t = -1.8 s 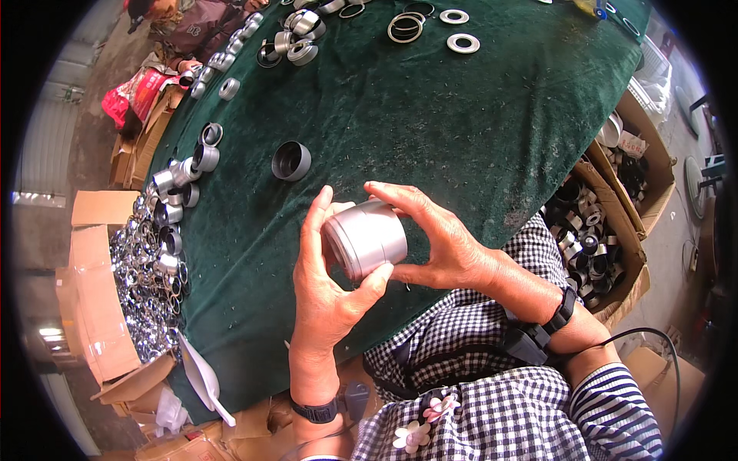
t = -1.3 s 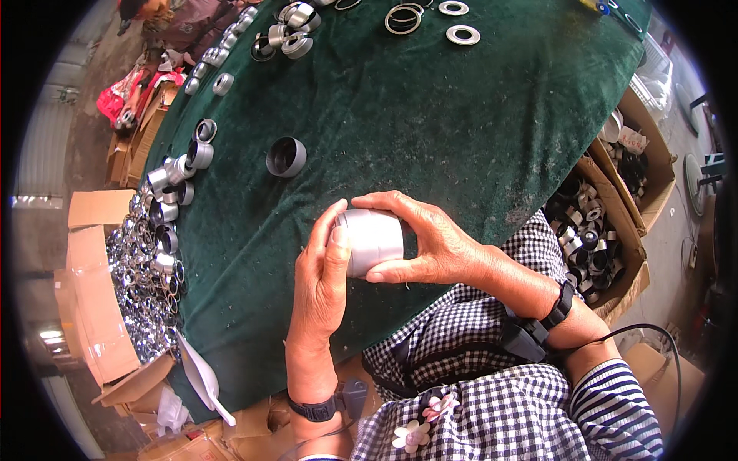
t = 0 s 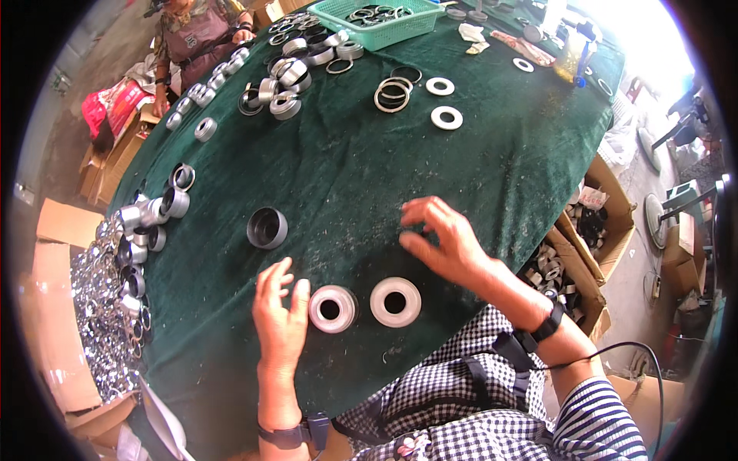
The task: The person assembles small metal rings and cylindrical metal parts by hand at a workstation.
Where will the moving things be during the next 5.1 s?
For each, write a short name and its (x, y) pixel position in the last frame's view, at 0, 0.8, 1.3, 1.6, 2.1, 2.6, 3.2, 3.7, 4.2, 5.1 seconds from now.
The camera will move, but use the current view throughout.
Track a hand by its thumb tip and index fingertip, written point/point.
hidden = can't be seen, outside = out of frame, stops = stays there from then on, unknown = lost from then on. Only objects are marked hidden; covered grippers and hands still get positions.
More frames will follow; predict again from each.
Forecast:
shiny metal ring: (391, 98) (350, 161) (309, 289) (340, 298) (352, 291) (344, 293) (352, 293) (356, 294) (361, 287) (351, 279)
shiny metal ring: (393, 91) (351, 157) (319, 282) (356, 300) (395, 257) (372, 284) (366, 293) (368, 292) (373, 287) (363, 278)
metal ring with black inside: (406, 76) (353, 162) (354, 193) stops
left hand: (304, 284)/(287, 260) (261, 266)/(255, 254) (292, 292)/(307, 276) (321, 309)/(330, 298) (345, 297)/(350, 288) (340, 309)/(345, 296) (365, 324)/(358, 312) (357, 311)/(353, 290) (363, 316)/(355, 304) (361, 313)/(356, 299)
right hand: (403, 243)/(407, 221) (365, 183)/(371, 170) (344, 312)/(339, 295) (365, 273)/(359, 253) (395, 247)/(393, 231) (381, 316)/(375, 298) (382, 315)/(374, 291) (365, 328)/(371, 315) (375, 307)/(377, 237) (355, 306)/(352, 284)

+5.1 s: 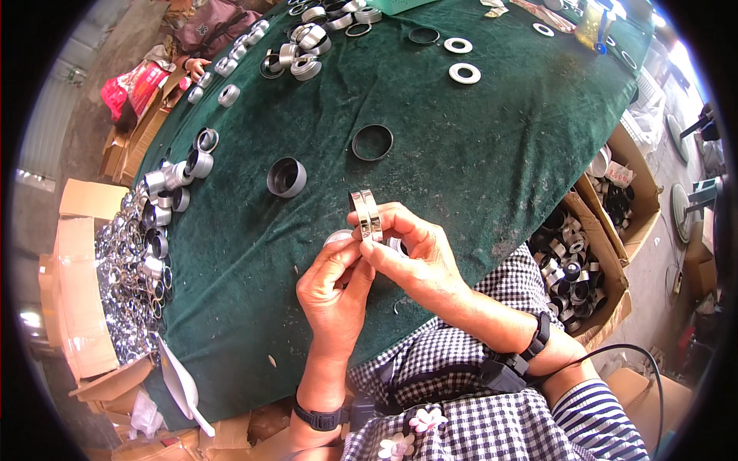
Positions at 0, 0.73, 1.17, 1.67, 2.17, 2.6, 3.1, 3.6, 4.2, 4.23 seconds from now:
silver cylindrical cup: (339, 240) (339, 240) (339, 240) (339, 240) (339, 240) (339, 240) (336, 250) (344, 252) (435, 278) (438, 281)
silver cylindrical cup: (395, 247) (395, 247) (395, 247) (395, 247) (395, 247) (395, 247) (403, 242) (397, 243) (454, 283) (462, 288)
shiny metal ring: (360, 216) (364, 216) (368, 225) (380, 238) (295, 277) (297, 280) (348, 252) (344, 252) (435, 275) (438, 278)
shiny metal ring: (372, 214) (377, 215) (379, 225) (401, 236) (468, 211) (417, 252) (409, 242) (397, 243) (454, 280) (462, 285)
left hand: (371, 255)/(367, 240) (373, 260)/(366, 239) (378, 260)/(374, 249) (371, 265)/(375, 255) (278, 285)/(270, 272) (311, 286)/(290, 261) (366, 262)/(347, 225) (355, 257)/(336, 216) (443, 302)/(402, 237) (450, 302)/(409, 234)
right hand: (364, 245)/(363, 224) (369, 236)/(356, 243) (388, 212)/(386, 183) (390, 263)/(390, 212) (462, 234)/(466, 210) (412, 279)/(396, 247) (396, 268)/(383, 234) (391, 265)/(370, 201) (436, 311)/(418, 265) (453, 309)/(442, 262)

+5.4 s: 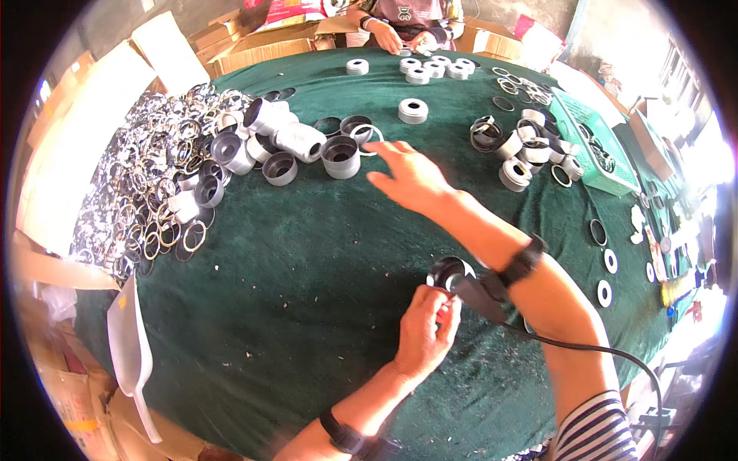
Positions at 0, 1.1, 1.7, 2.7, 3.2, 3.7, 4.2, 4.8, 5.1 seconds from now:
silver cylindrical cup: (450, 278) (452, 372) (509, 417) outside outside (502, 438) (490, 439) (490, 426) (484, 418)
silver cylindrical cup: (340, 153) (454, 357) (499, 395) (504, 435) (502, 441) (506, 422) (497, 426) (504, 407) (500, 403)
left hand: (452, 304)/(449, 299) (427, 392)/(431, 386) (487, 434)/(456, 362) outside/(506, 453) outside (484, 457)/(484, 455) (510, 450)/(490, 386) (480, 435)/(513, 396) (474, 428)/(506, 385)
right hand: (373, 178)/(372, 149) (469, 385)/(471, 319) (487, 439)/(523, 364) outside/(504, 418) outside/(491, 424) (527, 439)/(497, 398) outside/(526, 397) (510, 444)/(512, 370) (509, 439)/(505, 367)

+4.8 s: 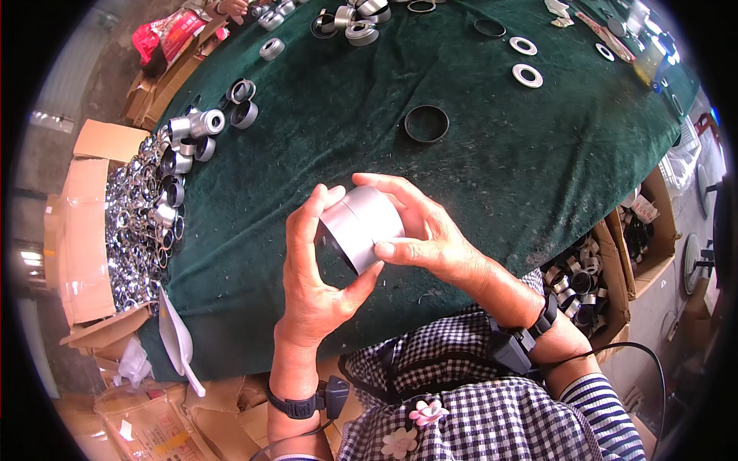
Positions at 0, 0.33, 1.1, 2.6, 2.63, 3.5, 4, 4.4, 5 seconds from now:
silver cylindrical cup: (349, 237) (348, 233) (364, 242) (338, 228) stops
silver cylindrical cup: (376, 217) (374, 215) (383, 220) (393, 214) stops
left hand: (377, 261)/(322, 188) (370, 256)/(326, 184) (373, 253)/(347, 201) (184, 233)/(170, 239) (181, 235)/(167, 241) (188, 183)/(172, 181) (287, 205)/(278, 193) (245, 196)/(239, 190) (232, 223)/(228, 212)
right hand: (377, 254)/(360, 175) (380, 250)/(359, 176) (371, 205)/(356, 181) (466, 150)/(462, 144) (467, 151)/(463, 144) (466, 176)/(463, 163) (423, 165)/(427, 157) (417, 161)/(422, 156) (446, 145)/(446, 139)

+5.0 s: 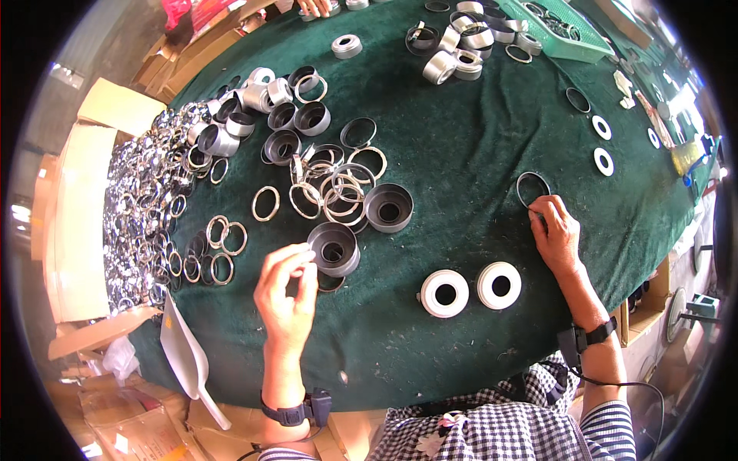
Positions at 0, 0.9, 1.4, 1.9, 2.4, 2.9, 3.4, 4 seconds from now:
metal ring with black inside: (533, 190) (533, 190) (535, 195) (559, 292) (544, 318) (554, 321) (559, 314) (556, 307)
shiny metal ring: hidden (321, 198) (388, 224) (494, 269) (496, 299) (510, 304) (512, 292) (424, 318)
left hand: (305, 262)/(302, 249) (336, 230)/(332, 219) (323, 207)/(311, 200) (497, 295)/(489, 285) (496, 334)/(499, 323) (489, 335)/(497, 318) (510, 330)/(506, 320) (407, 336)/(401, 314)
right hand: (533, 215)/(535, 211) (526, 215)/(529, 208) (510, 204)/(514, 204) (509, 314)/(520, 305) (512, 329)/(519, 320) (518, 339)/(515, 333) (526, 322)/(539, 302) (524, 316)/(544, 288)

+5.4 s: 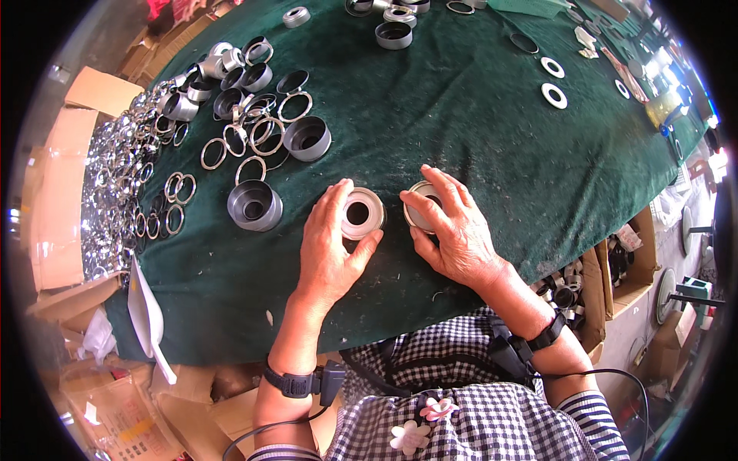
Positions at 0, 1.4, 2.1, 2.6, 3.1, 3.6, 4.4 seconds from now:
metal ring with black inside: (424, 207) (565, 253) hidden hidden hidden hidden hidden
silver cylindrical cup: (359, 213) (554, 258) hidden hidden hidden hidden hidden
silver cylindrical cup: (424, 207) (569, 264) hidden hidden hidden hidden hidden
shiny metal ring: (359, 213) (557, 255) hidden hidden hidden hidden hidden
stacked pair of silver cups: (255, 205) (255, 205) (249, 211) (350, 221) (378, 212) (414, 207) (447, 235)
metal ring with black inside: hidden hidden hidden (389, 222) (430, 221) (434, 208) (440, 186)
left hand: (374, 232)/(349, 183) (514, 286)/(517, 214) (264, 229)/(252, 223) (347, 250)/(334, 240) (372, 244)/(359, 228) (403, 246)/(392, 230) (425, 282)/(403, 235)
right hand: (415, 232)/(406, 193) (565, 288)/(571, 264) (514, 228)/(512, 207) (369, 260)/(378, 182) (408, 241)/(425, 183) (436, 237)/(437, 170) (445, 272)/(449, 183)

